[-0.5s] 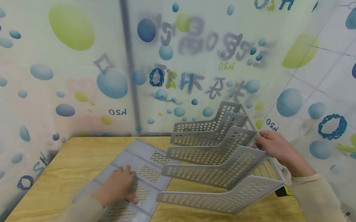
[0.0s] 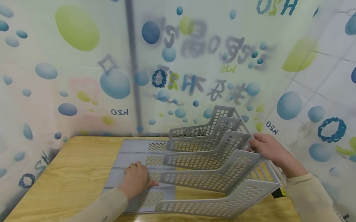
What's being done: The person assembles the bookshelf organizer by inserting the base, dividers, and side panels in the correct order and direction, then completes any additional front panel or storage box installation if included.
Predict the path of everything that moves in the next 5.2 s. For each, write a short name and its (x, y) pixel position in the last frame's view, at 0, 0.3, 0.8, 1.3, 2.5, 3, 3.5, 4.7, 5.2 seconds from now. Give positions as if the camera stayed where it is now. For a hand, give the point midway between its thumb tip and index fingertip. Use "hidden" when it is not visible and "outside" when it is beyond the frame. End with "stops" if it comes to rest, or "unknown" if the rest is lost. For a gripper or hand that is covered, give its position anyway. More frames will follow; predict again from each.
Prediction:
left hand: (144, 180) (145, 178) (143, 193) (142, 195) (144, 191) (163, 183) (160, 177) unknown
right hand: (249, 144) (247, 142) (243, 134) (192, 198) (199, 185) (248, 137) (243, 140) (240, 143) (242, 144)

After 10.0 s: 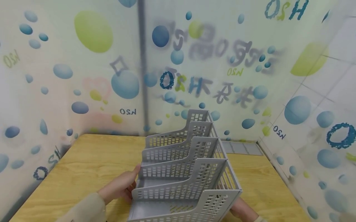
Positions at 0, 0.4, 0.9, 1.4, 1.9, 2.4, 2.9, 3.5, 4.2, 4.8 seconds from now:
gray file rack with slotted base and mesh dividers: (191, 168) (192, 168) (191, 168) (183, 160) (176, 158) (175, 159) (175, 161) (175, 169) stops
wide gray back panel with vents: (168, 182) (169, 182) (169, 182) (155, 164) (157, 133) (161, 134) (162, 134) (170, 135) stops
left hand: (135, 176) (133, 176) (134, 175) (123, 139) (128, 120) (132, 117) (132, 113) (142, 114) (145, 120) (146, 119)

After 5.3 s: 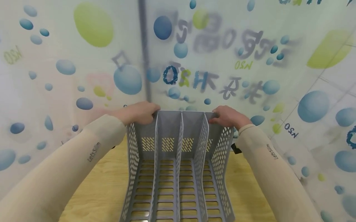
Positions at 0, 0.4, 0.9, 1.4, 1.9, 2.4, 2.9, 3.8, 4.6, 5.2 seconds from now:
gray file rack with slotted base and mesh dividers: (179, 168) (179, 169) (178, 170) (178, 169) (177, 169) (169, 166) (152, 156) (150, 159) (156, 162) (159, 163)
wide gray back panel with vents: (177, 133) (177, 134) (176, 134) (176, 134) (175, 134) (162, 134) (133, 131) (125, 133) (123, 150) (126, 154)
narrow gray front panel strip: (247, 159) (247, 159) (247, 159) (247, 159) (247, 159) (247, 159) (241, 148) (209, 200) (220, 203) hidden
left hand: (152, 115) (165, 114) (169, 119) (168, 114) (141, 112) (124, 112) (94, 119) (94, 136) (128, 117) (131, 121)
right hand: (209, 123) (196, 110) (186, 120) unknown

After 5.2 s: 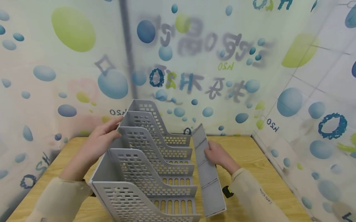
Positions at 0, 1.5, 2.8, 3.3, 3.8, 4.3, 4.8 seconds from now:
narrow gray front panel strip: (207, 170) (203, 169) (200, 169) (199, 170) stops
right hand: (203, 149) (196, 147) (192, 150) (193, 152) (188, 158) (192, 158) (193, 158)

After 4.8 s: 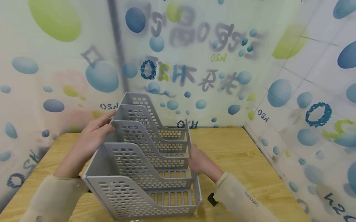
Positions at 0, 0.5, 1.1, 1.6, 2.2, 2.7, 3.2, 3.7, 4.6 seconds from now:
gray file rack with slotted base and mesh dividers: (143, 160) (143, 160) (144, 160) (144, 160) (150, 155) (152, 153) (160, 148) (167, 145) hidden
wide gray back panel with vents: (107, 153) (107, 153) (107, 153) (107, 153) (119, 138) (122, 129) (142, 122) (160, 118) hidden
narrow gray front panel strip: (193, 163) (193, 163) (192, 166) (192, 167) (195, 166) (195, 165) (191, 177) (174, 185) hidden
left hand: (112, 116) (112, 117) (112, 118) (112, 118) (121, 112) (106, 136) (107, 129) (126, 144) unknown
right hand: (188, 151) (182, 144) (180, 141) (180, 144) (190, 136) (192, 132) (206, 144) (209, 164) unknown

